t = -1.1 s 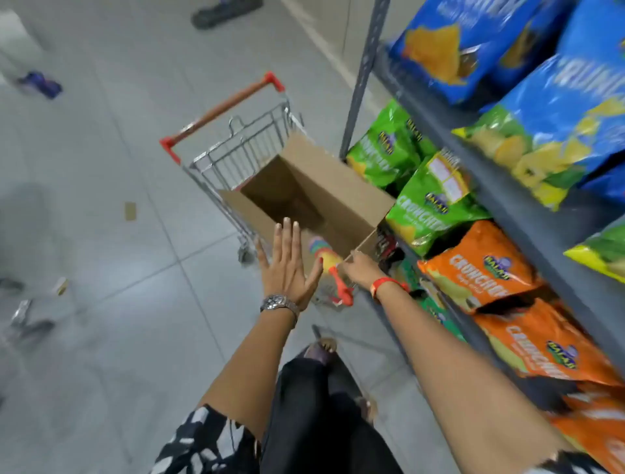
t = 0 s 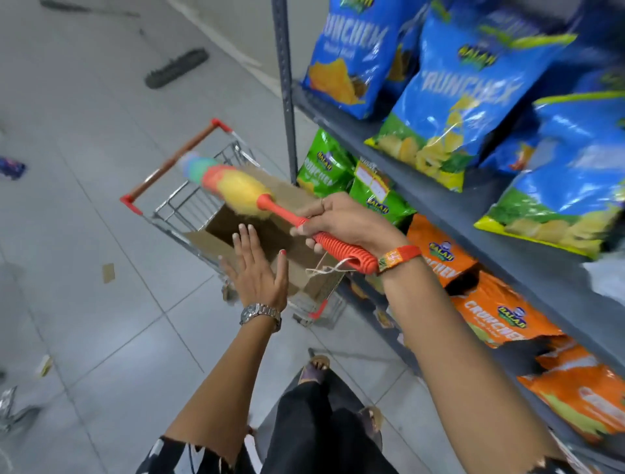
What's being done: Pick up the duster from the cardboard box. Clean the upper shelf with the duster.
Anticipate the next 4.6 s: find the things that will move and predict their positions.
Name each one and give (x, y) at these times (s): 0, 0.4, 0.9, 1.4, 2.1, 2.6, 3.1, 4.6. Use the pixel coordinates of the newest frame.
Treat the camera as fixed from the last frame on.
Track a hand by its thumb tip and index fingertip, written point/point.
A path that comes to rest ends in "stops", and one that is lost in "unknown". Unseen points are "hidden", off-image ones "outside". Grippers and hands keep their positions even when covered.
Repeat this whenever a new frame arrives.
rainbow duster with red handle: (262, 200) hidden hidden hidden hidden outside outside outside
left hand: (281, 249)/(249, 225) (437, 100)/(390, 29) outside outside outside outside outside outside
right hand: (298, 234)/(295, 229) outside unknown

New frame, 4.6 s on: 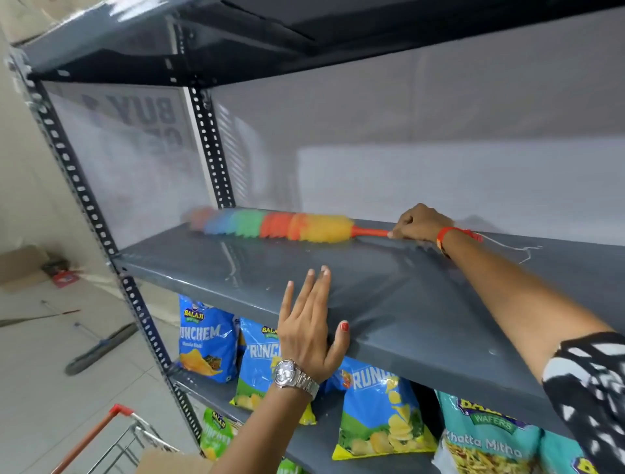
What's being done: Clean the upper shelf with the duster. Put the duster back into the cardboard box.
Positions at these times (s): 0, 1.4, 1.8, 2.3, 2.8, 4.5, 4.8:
rainbow duster with red handle: (324, 229) (557, 268) (584, 254) outside (598, 247) (254, 264) (181, 343)
left hand: (342, 305)/(324, 267) (546, 384)/(513, 322) (546, 389)/(518, 323) outside/(619, 359) (613, 433)/(593, 346) (325, 376)/(308, 321) (253, 446)/(239, 390)
right hand: (388, 236)/(393, 236) outside outside outside outside (329, 261)/(370, 268) (237, 327)/(276, 306)

